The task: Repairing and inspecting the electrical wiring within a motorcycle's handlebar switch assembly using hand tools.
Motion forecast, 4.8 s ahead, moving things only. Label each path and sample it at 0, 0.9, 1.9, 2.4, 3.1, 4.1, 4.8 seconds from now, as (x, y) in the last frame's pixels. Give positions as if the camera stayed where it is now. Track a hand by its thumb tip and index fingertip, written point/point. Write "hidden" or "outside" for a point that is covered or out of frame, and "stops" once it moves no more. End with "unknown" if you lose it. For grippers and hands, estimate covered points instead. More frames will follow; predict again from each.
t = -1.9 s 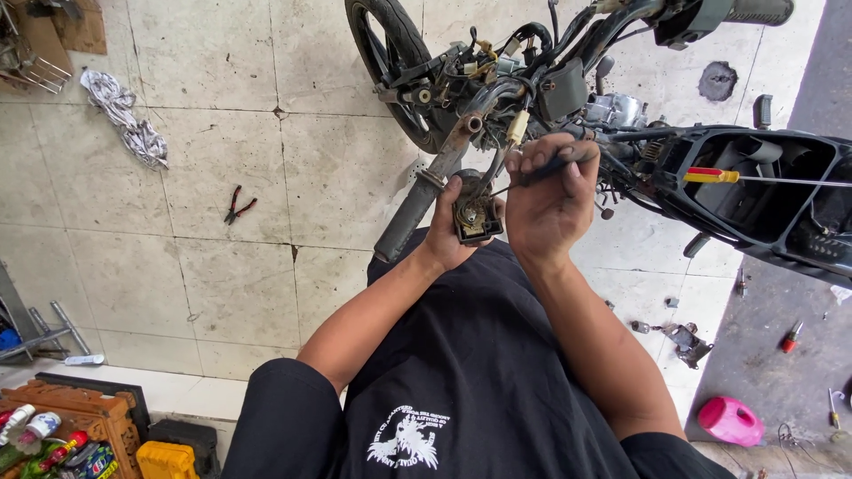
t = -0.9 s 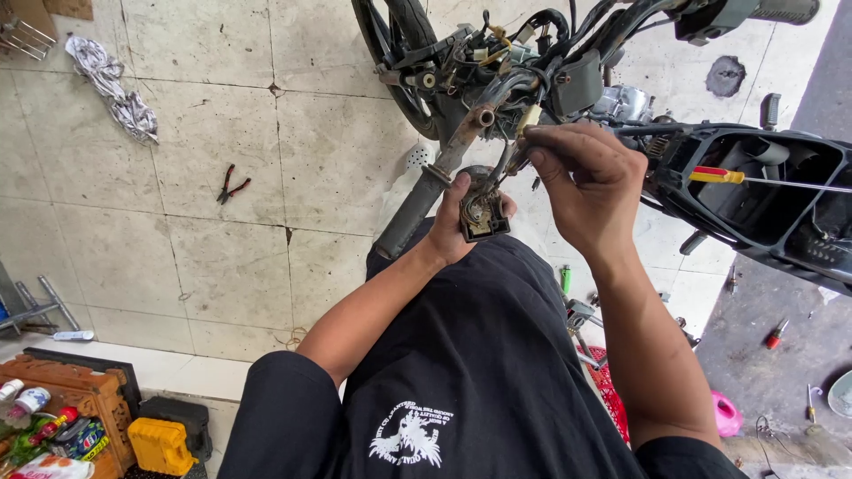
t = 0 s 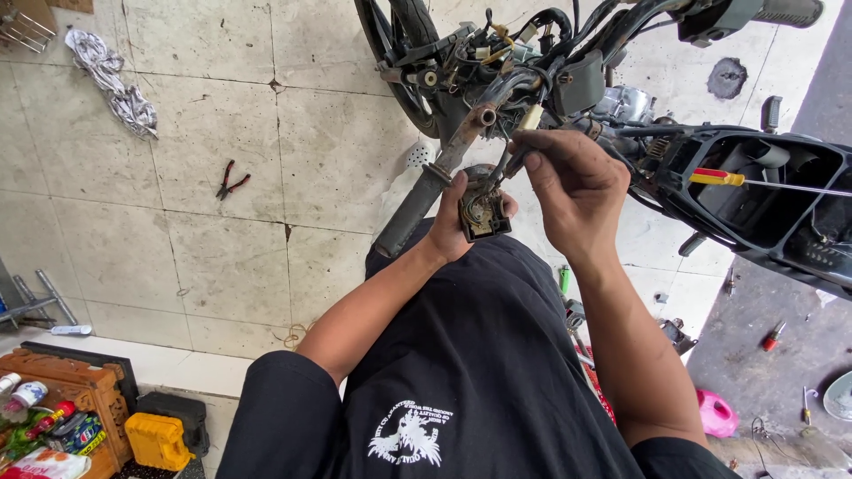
black handlebar switch housing: (483, 213) (480, 211) (473, 214) (473, 205) (478, 204) (505, 210) (506, 208)
beige wired switch contact block: (479, 212) (476, 209) (470, 213) (473, 207) (478, 206) (501, 211) (501, 209)
dark blue-handled screwdriver: (514, 162) (505, 170) (530, 178) (648, 217) (712, 239) (583, 255) (554, 258)
left hand: (464, 177)/(510, 194) (453, 167)/(503, 166) (446, 175)/(486, 170) (501, 279)/(505, 240) (509, 240)/(502, 191) (463, 188)/(504, 174) (474, 183)/(508, 181)
right hand: (515, 152)/(515, 141) (507, 159)/(505, 155) (560, 173)/(540, 164) (495, 206)/(487, 203) (733, 223)/(728, 212) (580, 261)/(577, 249) (560, 266)/(550, 254)

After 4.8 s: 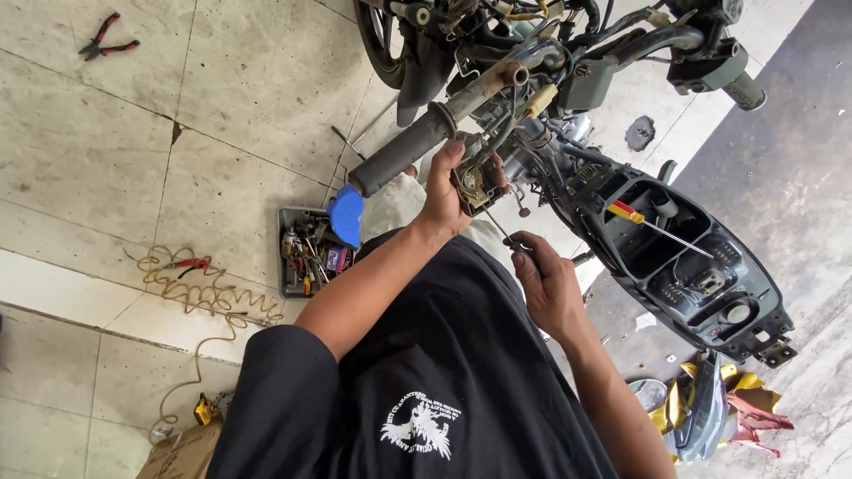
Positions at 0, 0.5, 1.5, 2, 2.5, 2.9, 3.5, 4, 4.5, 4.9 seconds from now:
black handlebar switch housing: (479, 182) (473, 181) (472, 187) (466, 176) (472, 179) (471, 179) (447, 183) (443, 195) (489, 205) (492, 212)
beige wired switch contact block: (474, 182) (466, 181) (463, 179) (465, 169) (466, 161) (471, 169) (465, 183) (490, 186) (552, 138) (557, 126)
dark blue-handled screwdriver: (514, 245) (500, 244) (471, 240) (479, 161) (484, 165) (491, 190) (487, 233) (539, 220) (644, 126) (654, 102)
left hand: (457, 145)/(489, 156) (444, 144)/(486, 161) (461, 139)/(478, 131) (456, 136)/(447, 112) (448, 138)/(445, 113) (457, 136)/(464, 109) (434, 144)/(440, 130) (434, 159)/(446, 158) (467, 168)/(485, 145) (480, 182)/(479, 151)
right hand: (519, 254)/(509, 240) (506, 254)/(499, 239) (473, 201)/(470, 202) (468, 163)/(463, 142) (476, 163)/(469, 155) (468, 208)/(463, 177) (480, 203)/(493, 196) (517, 190)/(515, 181) (598, 124)/(570, 124) (605, 106)/(578, 111)

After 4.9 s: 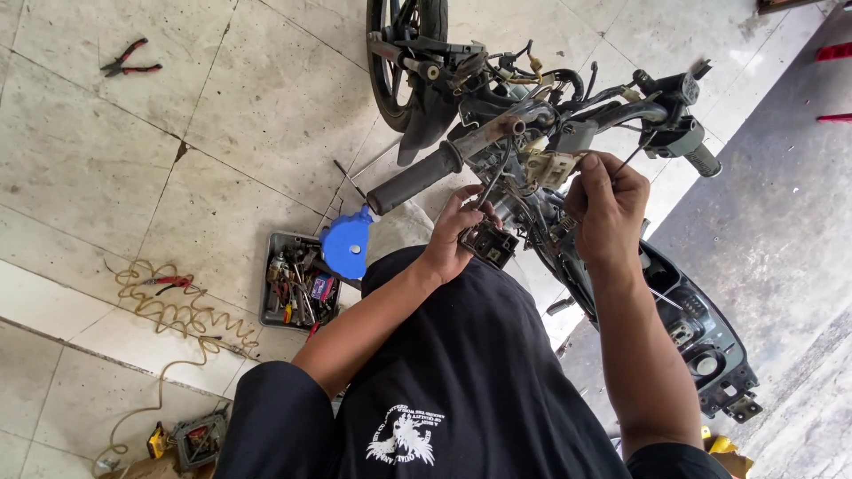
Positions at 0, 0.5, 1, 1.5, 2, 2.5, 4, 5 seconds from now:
black handlebar switch housing: (489, 242) (493, 255) (499, 243) (506, 252) (493, 236) (547, 226) hidden hidden
beige wired switch contact block: (551, 169) (551, 172) (567, 166) (572, 168) (567, 178) (574, 169) (617, 133) (608, 131)
dark blue-handled screwdriver: (631, 156) (629, 164) (634, 161) (641, 163) (631, 175) (626, 183) (733, 198) (685, 185)
left hand: (480, 214)/(479, 188) (481, 239)/(490, 222) (484, 224)/(499, 194) (497, 245)/(499, 215) (476, 239)/(466, 203) (585, 191)/(588, 136) (619, 169)/(629, 125) (617, 164)/(601, 118)
right hand: (591, 156)/(569, 158) (591, 161)/(571, 163) (603, 154)/(587, 166) (609, 162)/(592, 175) (605, 169)/(585, 175) (598, 177)/(584, 183) (723, 198)/(703, 184) (640, 159)/(673, 172)

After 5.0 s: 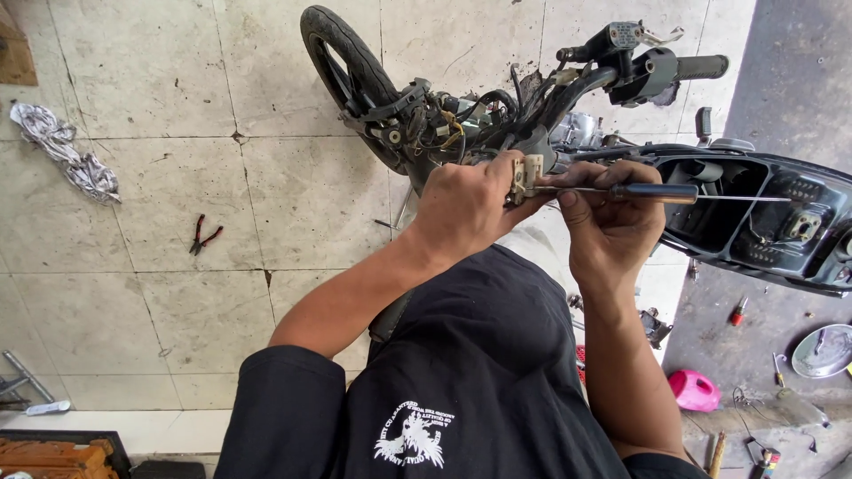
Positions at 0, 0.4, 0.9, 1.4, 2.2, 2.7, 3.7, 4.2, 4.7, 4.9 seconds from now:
beige wired switch contact block: (524, 177) (528, 177) (531, 180) (516, 213) (515, 211) (514, 207) (511, 204) stops
dark blue-handled screwdriver: (626, 192) (632, 190) (635, 200) (614, 225) (609, 205) (601, 214) (601, 193) (596, 189) stops
left hand: (549, 203)/(513, 167) (536, 190)/(516, 160) (521, 185)/(520, 164) (528, 247)/(531, 199) (532, 252)/(535, 191) (530, 243)/(532, 185) (528, 247)/(530, 183) (529, 242)/(534, 181) stops
right hand: (567, 189)/(608, 182) (575, 191)/(615, 182) (562, 203)/(609, 196) (536, 212)/(615, 199) (540, 193)/(677, 181) (544, 187)/(670, 196) (540, 176)/(661, 167) (538, 175)/(646, 169) (531, 171)/(649, 161) (537, 177)/(643, 162)

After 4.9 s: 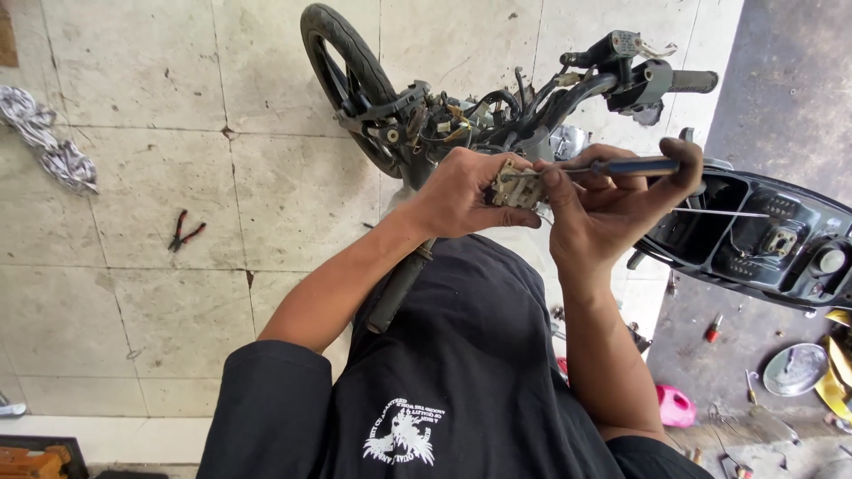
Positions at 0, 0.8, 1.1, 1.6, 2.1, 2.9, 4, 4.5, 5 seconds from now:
beige wired switch contact block: (516, 188) (520, 197) (521, 199) (519, 198) (516, 192) (510, 188) (509, 187) (508, 181) (484, 168)
dark blue-handled screwdriver: (608, 168) (605, 184) (612, 193) (606, 201) (603, 197) (590, 194) (595, 185) (617, 165) (595, 171)
left hand: (535, 228)/(541, 172) (537, 238)/(540, 193) (537, 239)/(541, 192) (538, 239)/(541, 189) (536, 230)/(537, 179) (536, 220)/(533, 176) (533, 220)/(529, 175) (541, 204)/(537, 127) (522, 177)/(519, 136)
right hand: (549, 162)/(659, 145) (547, 183)/(648, 167) (556, 185)/(669, 177) (551, 185)/(663, 191) (547, 176)/(661, 187) (536, 174)/(640, 187) (538, 170)/(648, 175) (564, 184)/(593, 165) (519, 164)/(546, 164)

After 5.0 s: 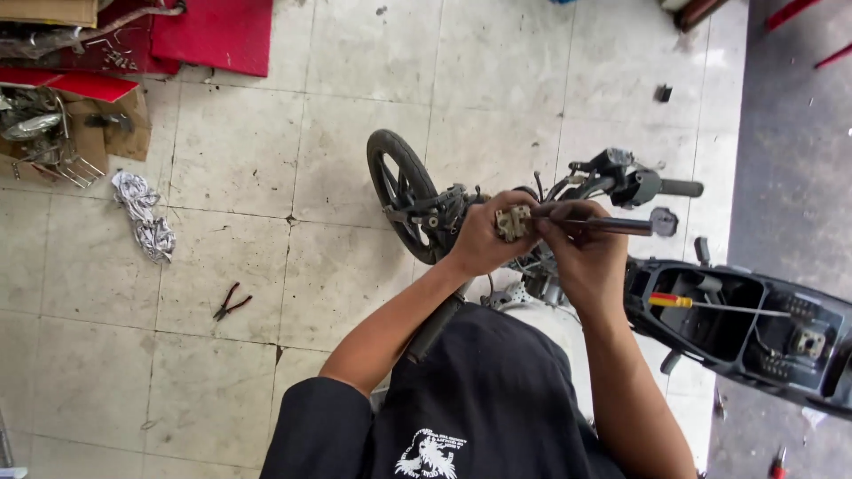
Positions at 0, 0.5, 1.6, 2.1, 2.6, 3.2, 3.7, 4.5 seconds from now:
dark blue-handled screwdriver: (596, 224) (568, 230) (565, 233) (564, 234) (565, 236) (566, 236) (566, 238) (566, 245)
left hand: (542, 229)/(539, 200) (532, 229)/(530, 209) (521, 232)/(526, 208) (526, 233)/(529, 209) (529, 233)/(532, 208) stops
right hand: (539, 218)/(559, 218) (517, 222)/(530, 222) (513, 222)/(524, 230) (514, 222)/(523, 229) (515, 221)/(524, 231) (515, 222)/(524, 231) (514, 222)/(523, 233) (522, 223)/(527, 236)

